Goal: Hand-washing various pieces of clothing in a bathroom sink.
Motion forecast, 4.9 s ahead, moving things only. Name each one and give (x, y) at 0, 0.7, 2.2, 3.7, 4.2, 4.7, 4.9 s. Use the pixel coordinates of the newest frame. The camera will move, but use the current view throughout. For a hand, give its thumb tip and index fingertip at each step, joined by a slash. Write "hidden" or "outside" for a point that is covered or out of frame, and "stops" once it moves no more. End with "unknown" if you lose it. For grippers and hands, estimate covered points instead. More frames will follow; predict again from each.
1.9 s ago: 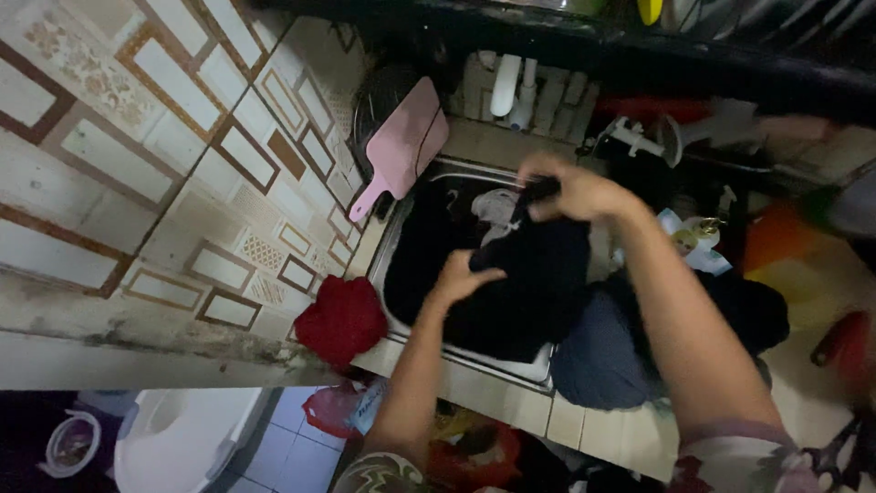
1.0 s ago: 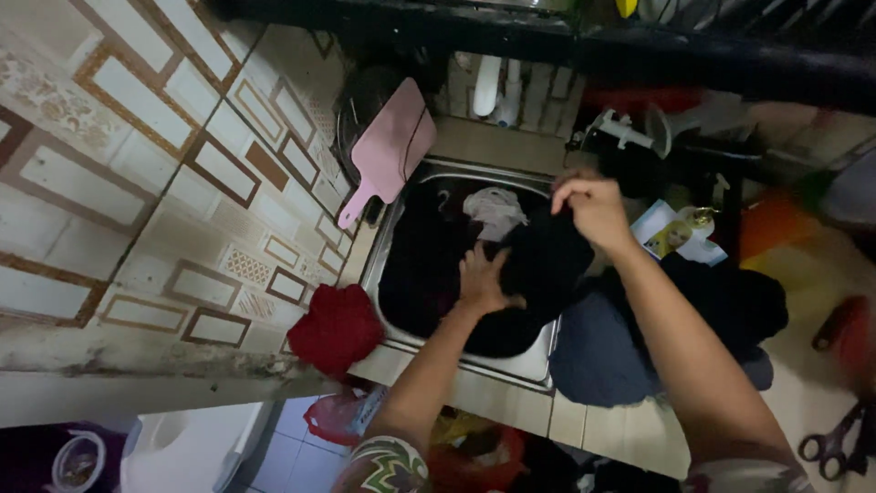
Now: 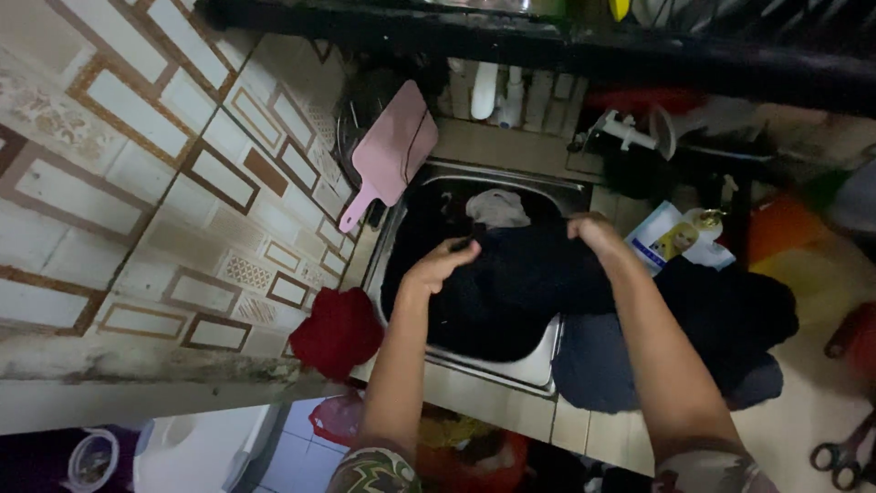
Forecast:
plain black garment: (531, 278) (487, 279) (494, 262) (481, 256) (505, 250) (492, 263) (490, 244)
left hand: (482, 254)/(476, 240) (482, 237)/(481, 240) (455, 217)/(478, 214) (414, 194)/(444, 184) (463, 226)/(473, 236) (455, 214)/(453, 206) (455, 225)/(455, 231)
right hand: (571, 230)/(574, 235) (481, 236)/(495, 244) (532, 188)/(512, 196) (516, 278)/(513, 244) (468, 242)/(495, 219) (528, 202)/(498, 213) (509, 248)/(522, 265)

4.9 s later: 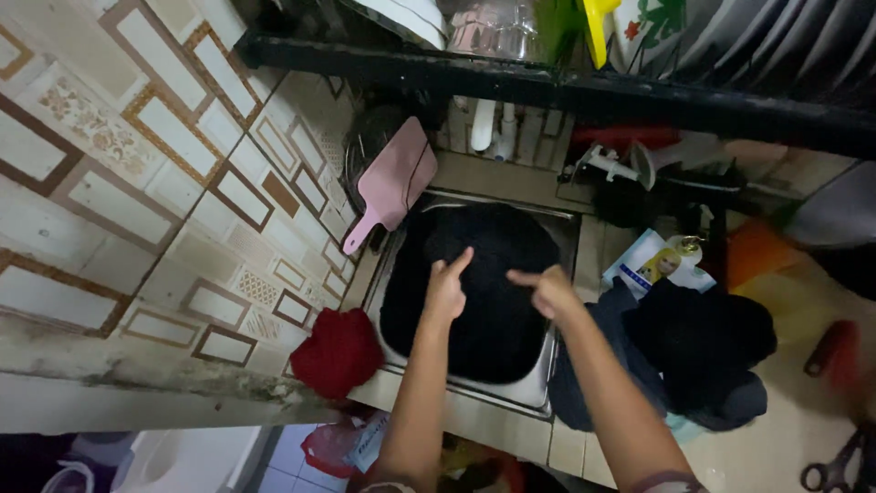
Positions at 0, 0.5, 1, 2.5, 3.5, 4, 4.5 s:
left hand: (463, 255)/(462, 260) (495, 272)/(489, 276) (476, 264)/(455, 235) (467, 259)/(482, 256) (458, 238)/(493, 235) (463, 238)/(494, 229) (482, 277)/(505, 276)
right hand: (514, 278)/(526, 296) (499, 243)/(511, 247) (507, 271)/(518, 272) (512, 255)/(508, 233) (504, 270)/(517, 249) (527, 284)/(521, 281) (534, 261)/(520, 262)

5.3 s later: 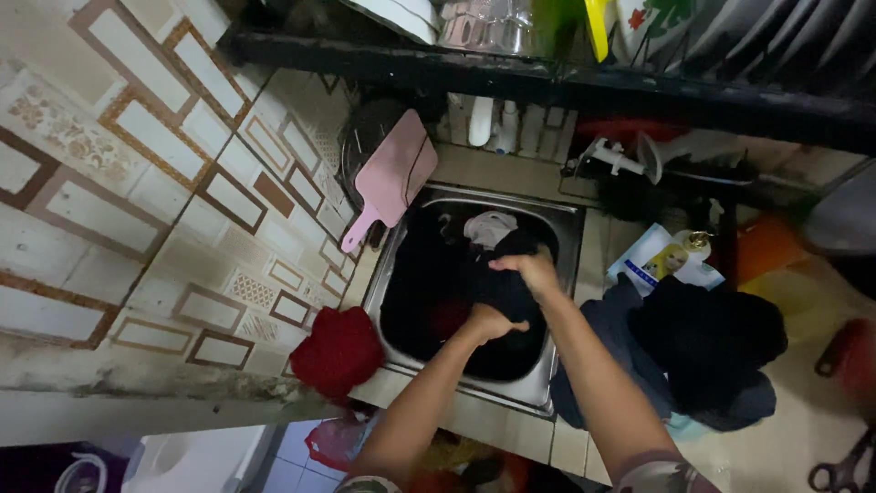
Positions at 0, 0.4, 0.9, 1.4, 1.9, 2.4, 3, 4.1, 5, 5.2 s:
plain black garment: (506, 285) (504, 286) (496, 280) (496, 281) (492, 277) (494, 281) (488, 265) (495, 284) (334, 343) (332, 348)
left hand: (529, 327)/(515, 302) (526, 330)/(514, 300) (475, 259)/(466, 240) (468, 267)/(462, 257) (485, 269)/(468, 255) (500, 286)/(476, 265) (481, 263)/(433, 234) (479, 286)/(454, 261) (306, 377)/(293, 370) (310, 372)/(298, 362)
right hand: (498, 261)/(507, 260) (496, 270)/(515, 252) (504, 271)/(510, 241) (507, 255)/(527, 226) (525, 248)/(509, 254) (509, 254)/(500, 262) (516, 254)/(506, 258) (532, 246)/(508, 246) (341, 310)/(362, 312) (335, 316)/(358, 286)

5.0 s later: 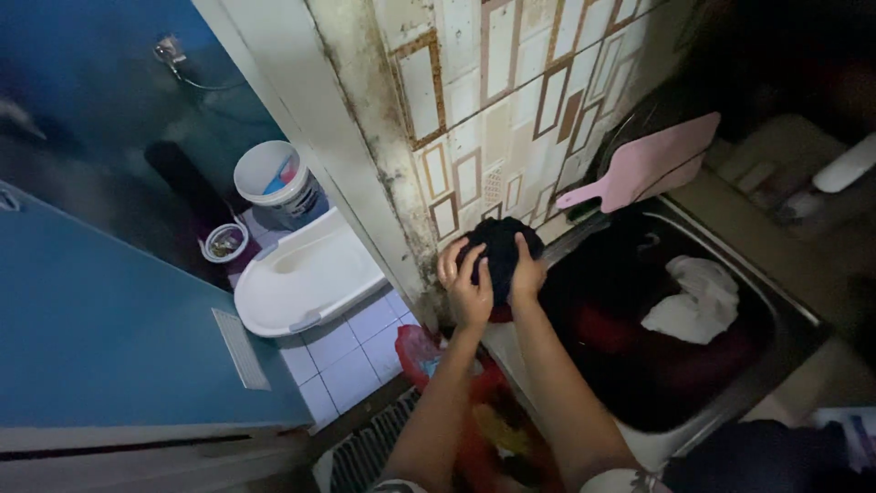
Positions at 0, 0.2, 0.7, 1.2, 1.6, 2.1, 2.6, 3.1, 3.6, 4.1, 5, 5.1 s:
plain black garment: (498, 253) (497, 255) (475, 262) (483, 268) stops
black T-shirt with white lettering: (605, 274) (605, 274) (605, 274) (605, 274) (605, 274) (603, 278) (643, 299) (759, 331) (704, 332) (699, 328) (723, 360) (719, 350)
left hand: (484, 256)/(479, 243) (484, 255)/(482, 242) (504, 251)/(503, 235) (565, 249)/(571, 237) (641, 303)/(646, 295) (614, 329)/(596, 285) (638, 325)/(619, 314) (746, 258)/(746, 268) (722, 192)/(716, 205) (747, 187)/(744, 192) (702, 293)/(729, 241) (705, 258)/(715, 225)
right hand: (518, 235)/(524, 251) (515, 235)/(548, 227) (525, 240)/(508, 229) (609, 260)/(594, 242) (676, 331)/(696, 324) (622, 350)/(671, 348) (639, 344)/(656, 330) (756, 341)/(777, 313) (721, 378)/(730, 366) (689, 349)/(705, 317) (764, 360)/(753, 349) (720, 350)/(743, 344)

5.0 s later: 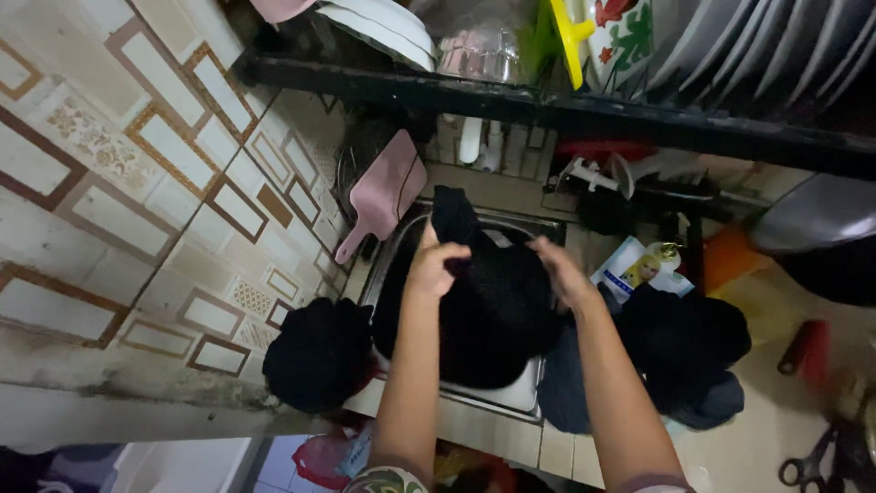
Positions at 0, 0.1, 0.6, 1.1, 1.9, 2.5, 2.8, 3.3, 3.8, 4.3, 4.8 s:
black T-shirt with white lettering: (490, 294) (485, 289) (508, 292) (499, 284) (486, 275) (474, 285) (482, 287) (471, 289) (485, 296) (484, 286) (492, 289)
left hand: (461, 249)/(451, 200) (444, 224)/(437, 195) (479, 257)/(487, 246) (476, 240)/(470, 256) (477, 213)/(475, 220) (467, 232)/(457, 245) (472, 249)/(459, 233) (442, 249)/(423, 235) (497, 252)/(478, 238) (461, 217)/(458, 203) (481, 248)/(457, 236)
right hand: (540, 251)/(534, 245) (515, 266)/(527, 247) (532, 225)/(531, 205) (545, 231)/(540, 219) (535, 229)/(564, 184) (495, 234)/(492, 237) (498, 221)/(494, 222) (506, 262)/(509, 255) (505, 235)/(515, 237) (505, 255)/(521, 239) (537, 220)/(525, 220)

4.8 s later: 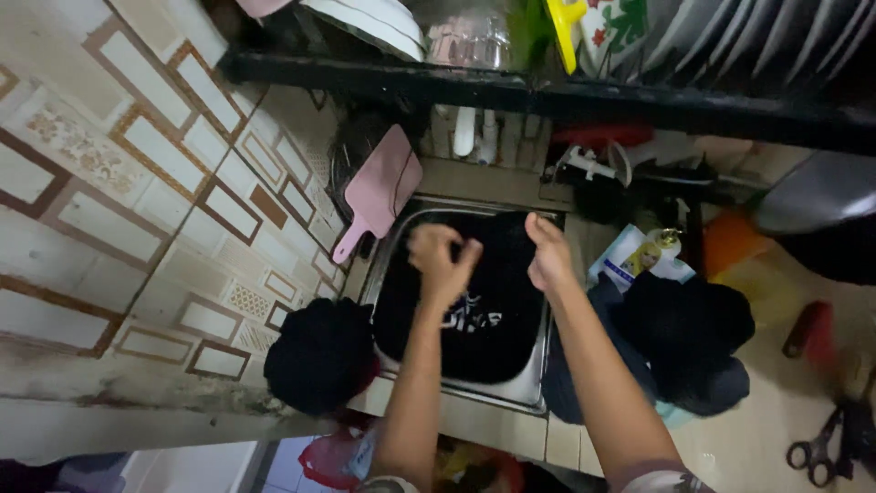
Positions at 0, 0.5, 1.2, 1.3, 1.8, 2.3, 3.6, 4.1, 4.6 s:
black T-shirt with white lettering: (486, 290) (479, 285) (495, 280) (499, 277) (488, 282) (480, 278) (494, 283) (494, 282) (488, 274)
left hand: (476, 247)/(451, 236) (435, 198)/(433, 201) (450, 224)/(463, 229) (464, 252)/(478, 251) (445, 230)/(444, 221) (401, 195)/(397, 198) (480, 241)/(479, 214) (477, 277)/(470, 225) (443, 269)/(428, 218)
right hand: (531, 217)/(519, 216) (518, 259)/(540, 228) (520, 226)/(529, 197) (501, 235)/(511, 188) (508, 249)/(519, 208) (550, 289)/(553, 266) (510, 221)/(523, 199) (502, 269)/(495, 268) (572, 219)/(571, 189)

